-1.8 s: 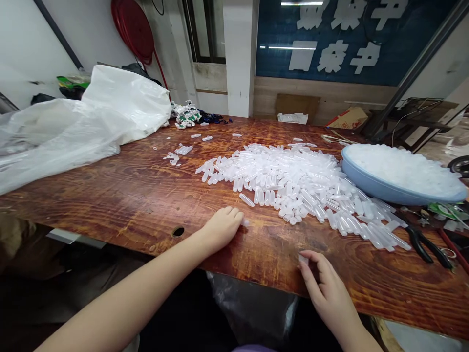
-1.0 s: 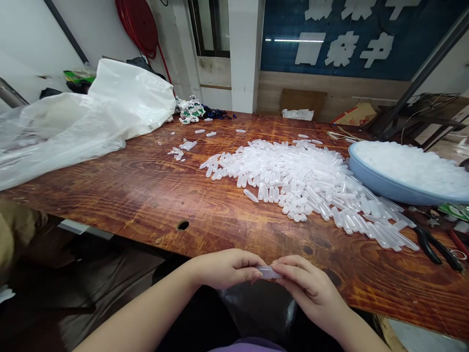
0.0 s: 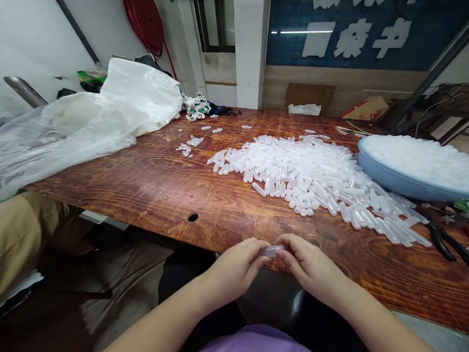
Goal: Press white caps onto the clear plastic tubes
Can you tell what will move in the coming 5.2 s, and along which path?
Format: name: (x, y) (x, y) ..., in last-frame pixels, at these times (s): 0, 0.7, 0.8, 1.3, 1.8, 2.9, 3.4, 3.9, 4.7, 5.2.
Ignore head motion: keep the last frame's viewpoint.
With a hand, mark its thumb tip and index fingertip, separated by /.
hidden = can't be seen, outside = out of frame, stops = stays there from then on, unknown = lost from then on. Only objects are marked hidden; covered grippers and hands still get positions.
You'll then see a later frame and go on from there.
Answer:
clear plastic tube: (270, 251) (274, 274) (275, 290) hidden hidden hidden hidden hidden hidden hidden
white cap: (279, 250) (282, 272) (284, 289) hidden hidden hidden hidden hidden hidden hidden
clear plastic tube: (259, 189) (259, 189) (259, 189) (259, 189) hidden (284, 261) (280, 254) (277, 253) (263, 210) (258, 197)
white cap: hidden hidden hidden hidden hidden (292, 264) (286, 255) hidden hidden hidden
left hand: (266, 259)/(273, 257) (270, 280)/(273, 280) (275, 296)/(274, 296) (262, 204)/(264, 201) (254, 199)/(253, 199) (280, 269)/(282, 264) (275, 263)/(276, 261) (275, 261)/(273, 259) (267, 181)/(258, 183) (259, 202)/(255, 202)
right hand: (277, 251)/(274, 254) (283, 251)/(279, 249) (304, 226)/(302, 225) (305, 218)/(310, 215) (302, 217)/(307, 217) (294, 255)/(288, 272) (284, 255)/(283, 262) (282, 242)/(284, 268) (298, 213)/(303, 212) (304, 224)/(300, 221)

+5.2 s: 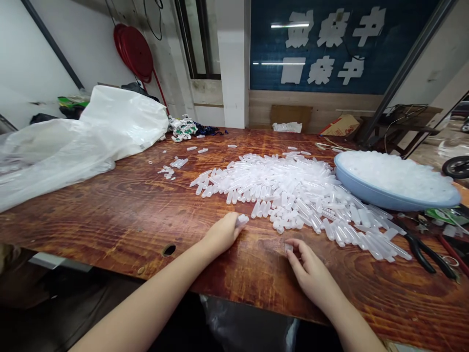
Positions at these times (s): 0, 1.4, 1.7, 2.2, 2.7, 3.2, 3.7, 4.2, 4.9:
clear plastic tube: (241, 221) (247, 279) (248, 282) hidden hidden hidden hidden hidden hidden
white cap: hidden (254, 273) (256, 276) (249, 267) (241, 257) (234, 248) (240, 288) (226, 276) (227, 323)
white cap: (289, 248) (270, 280) hidden hidden hidden hidden (240, 273) (229, 264) (231, 302)
clear plastic tube: hidden hidden hidden hidden (243, 228) (258, 263) (267, 275) (257, 273) (263, 321)
white cap: hidden hidden hidden hidden (285, 249) (267, 270) (277, 279) (269, 279) (273, 332)
left hand: (244, 226)/(240, 225) (262, 290)/(256, 292) (261, 290)/(258, 292) (255, 203)/(248, 205) (252, 224)/(250, 223) (255, 250)/(252, 256) (256, 271)/(252, 266) (251, 267)/(246, 265) (255, 312)/(252, 308)
right hand: (289, 249)/(285, 244) (269, 280)/(267, 287) (267, 278)/(262, 279) (282, 236)/(282, 227) (278, 252)/(282, 251) (268, 279)/(262, 267) (279, 260)/(268, 284) (265, 280)/(270, 294) (279, 261)/(280, 269)

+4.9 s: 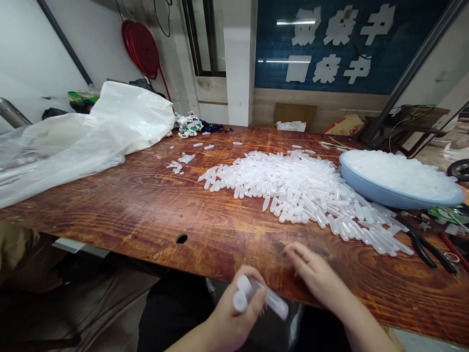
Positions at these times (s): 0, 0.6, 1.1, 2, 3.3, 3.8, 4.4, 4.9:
clear plastic tube: (266, 203) (266, 203) (269, 222) (279, 275) (273, 281) (278, 282) hidden hidden
white cap: hidden (309, 220) (298, 259) (286, 277) (285, 274) (285, 279) hidden hidden
white cap: hidden hidden hidden (304, 221) (304, 221) (304, 221) (303, 223) (294, 233)
left hand: (266, 292)/(262, 290) (269, 351)/(268, 342) (267, 201)/(261, 202) (266, 278)/(275, 277) (278, 289)/(278, 290) (272, 292)/(282, 290) (270, 336)/(260, 336) (269, 207)/(272, 206)
right hand: (287, 249)/(287, 257) (308, 221)/(309, 214) (298, 265)/(295, 259) (289, 266)/(288, 290) (285, 285)/(283, 268) (288, 294)/(286, 278) (302, 224)/(305, 221) (309, 225)/(307, 223)

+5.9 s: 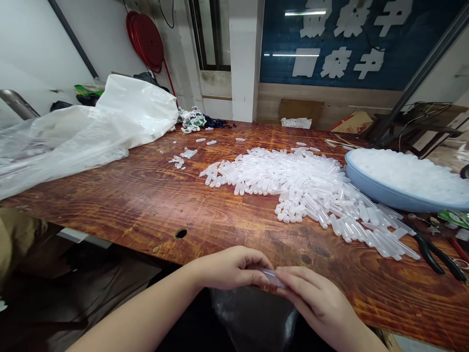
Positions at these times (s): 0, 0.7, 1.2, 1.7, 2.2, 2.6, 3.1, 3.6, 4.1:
handful of clear plastic tubes: hidden hidden hidden hidden hidden hidden hidden (202, 165) (257, 227)
white cap: hidden hidden hidden hidden hidden hidden (302, 220) (308, 217) (278, 230)
left hand: (268, 283)/(274, 280) (270, 292)/(270, 290) (264, 327)/(253, 337) (208, 172)/(209, 171) (212, 168)/(206, 169) (216, 171)/(207, 168) (217, 172)/(213, 172) (214, 161)/(214, 164) (266, 216)/(270, 224)
right hand: (285, 289)/(272, 276) (277, 270)/(281, 294) (302, 224)/(299, 216) (298, 225)/(298, 220) (299, 226)/(299, 228) (299, 224)/(298, 225) (299, 225)/(297, 225) (308, 221)/(305, 213) (279, 235)/(275, 226)

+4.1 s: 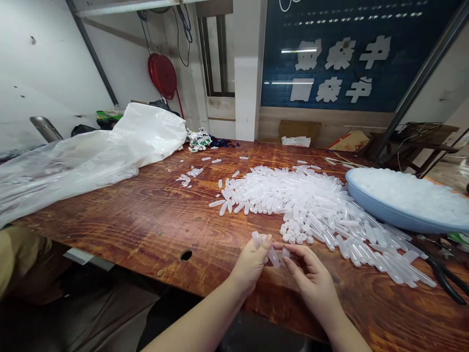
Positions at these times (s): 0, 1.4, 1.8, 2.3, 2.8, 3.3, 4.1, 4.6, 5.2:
handful of clear plastic tubes: (265, 248) (285, 286) (282, 292) (273, 345) (265, 286) (274, 287) (287, 280) (284, 231) (286, 233)
white cap: (286, 252) (297, 291) (289, 291) hidden hidden hidden hidden hidden hidden
white cap: hidden hidden hidden (314, 243) (292, 312) (288, 301) (302, 293) hidden hidden
left hand: (274, 237)/(277, 245) (286, 297)/(287, 292) (278, 298)/(287, 291) outside/(279, 328) (271, 271)/(274, 306) (270, 276)/(278, 259) (288, 266)/(290, 258) unknown
right hand: (287, 258)/(283, 247) (298, 282)/(302, 307) (293, 284)/(290, 293) (311, 244)/(311, 241) (291, 328)/(286, 314) (295, 318)/(290, 300) (301, 272)/(295, 283) (290, 225)/(289, 237) (290, 227)/(288, 216)

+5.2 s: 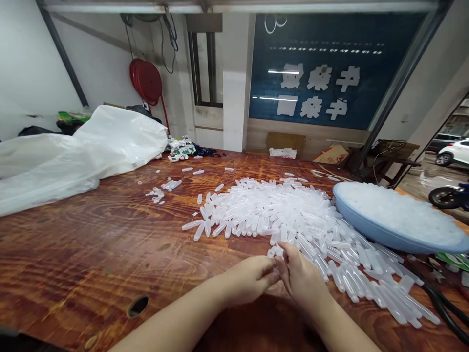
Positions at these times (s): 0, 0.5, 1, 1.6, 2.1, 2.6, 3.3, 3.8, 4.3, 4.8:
handful of clear plastic tubes: (273, 274) (275, 278) (274, 280) (276, 264) (266, 274) (267, 266) (271, 267) outside hidden hidden
white cap: hidden (282, 275) (284, 274) (286, 266) (274, 277) (273, 267) (278, 268) outside hidden hidden
left hand: (281, 278)/(283, 286) (278, 272)/(270, 286) (279, 269)/(273, 292) (276, 269)/(276, 273) (263, 262)/(257, 279) (262, 254)/(253, 273) (269, 259)/(261, 277) outside outside (207, 230)/(199, 223)
right hand: (279, 262)/(276, 246) (277, 279)/(277, 250) (291, 279)/(291, 257) (282, 271)/(278, 240) (274, 285)/(264, 257) (270, 277)/(270, 246) (274, 268)/(276, 273) (295, 248)/(294, 259) (294, 279)/(288, 273) (294, 283)/(291, 277)

